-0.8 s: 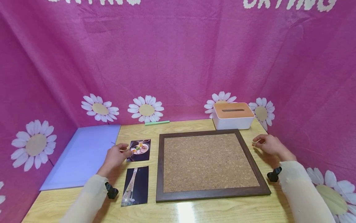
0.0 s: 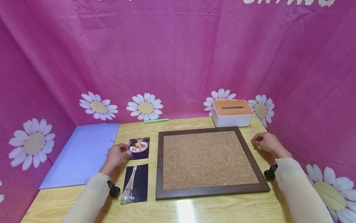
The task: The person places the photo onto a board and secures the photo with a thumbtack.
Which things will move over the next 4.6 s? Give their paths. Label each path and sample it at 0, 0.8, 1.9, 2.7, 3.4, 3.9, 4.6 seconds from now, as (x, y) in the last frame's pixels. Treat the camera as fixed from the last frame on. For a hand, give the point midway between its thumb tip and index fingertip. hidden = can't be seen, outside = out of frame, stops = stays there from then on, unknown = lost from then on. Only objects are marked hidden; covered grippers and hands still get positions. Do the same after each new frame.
ramen bowl photo: (139, 149) (135, 147) (155, 148) (177, 155) (182, 160) stops
red thumbtack: (253, 143) (252, 141) (223, 139) (205, 141) (188, 147) (183, 149) (182, 149)
left hand: (134, 149) (131, 148) (150, 148) (171, 154) (176, 159) stops
right hand: (251, 141) (252, 139) (223, 136) (206, 139) (191, 144) (185, 147) (184, 147)

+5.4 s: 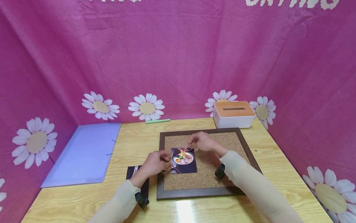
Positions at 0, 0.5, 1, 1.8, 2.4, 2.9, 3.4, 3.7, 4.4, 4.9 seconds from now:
Eiffel Tower photo: (132, 173) (132, 173) (132, 173) (132, 173) (135, 184) (134, 183) (134, 181) (132, 180) (138, 167) (155, 156)
green thumbtack: (256, 151) (256, 151) (256, 151) (256, 151) (256, 151) (256, 151) (256, 151) (257, 150) (254, 144) (246, 138)
left hand: (174, 157) (157, 153) (137, 156) (131, 171) (134, 173) (132, 173) (131, 175) (130, 175) (132, 162) (149, 151)
right hand: (191, 144) (205, 140) (221, 137) (241, 137) (249, 140) (253, 143) (255, 149) (256, 147) (253, 142) (245, 136)

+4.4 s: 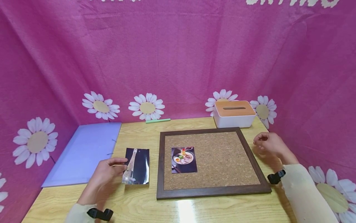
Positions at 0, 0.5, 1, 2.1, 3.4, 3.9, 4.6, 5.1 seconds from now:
Eiffel Tower photo: (137, 166) (155, 156) (173, 153) (206, 152) (217, 156) stops
green thumbtack: (255, 144) (246, 138) (237, 136) (231, 136) (217, 142) stops
left hand: (132, 161) (149, 151) (168, 148) (200, 147) (209, 152) stops
right hand: (254, 141) (246, 136) (236, 134) (230, 135) (217, 141) stops

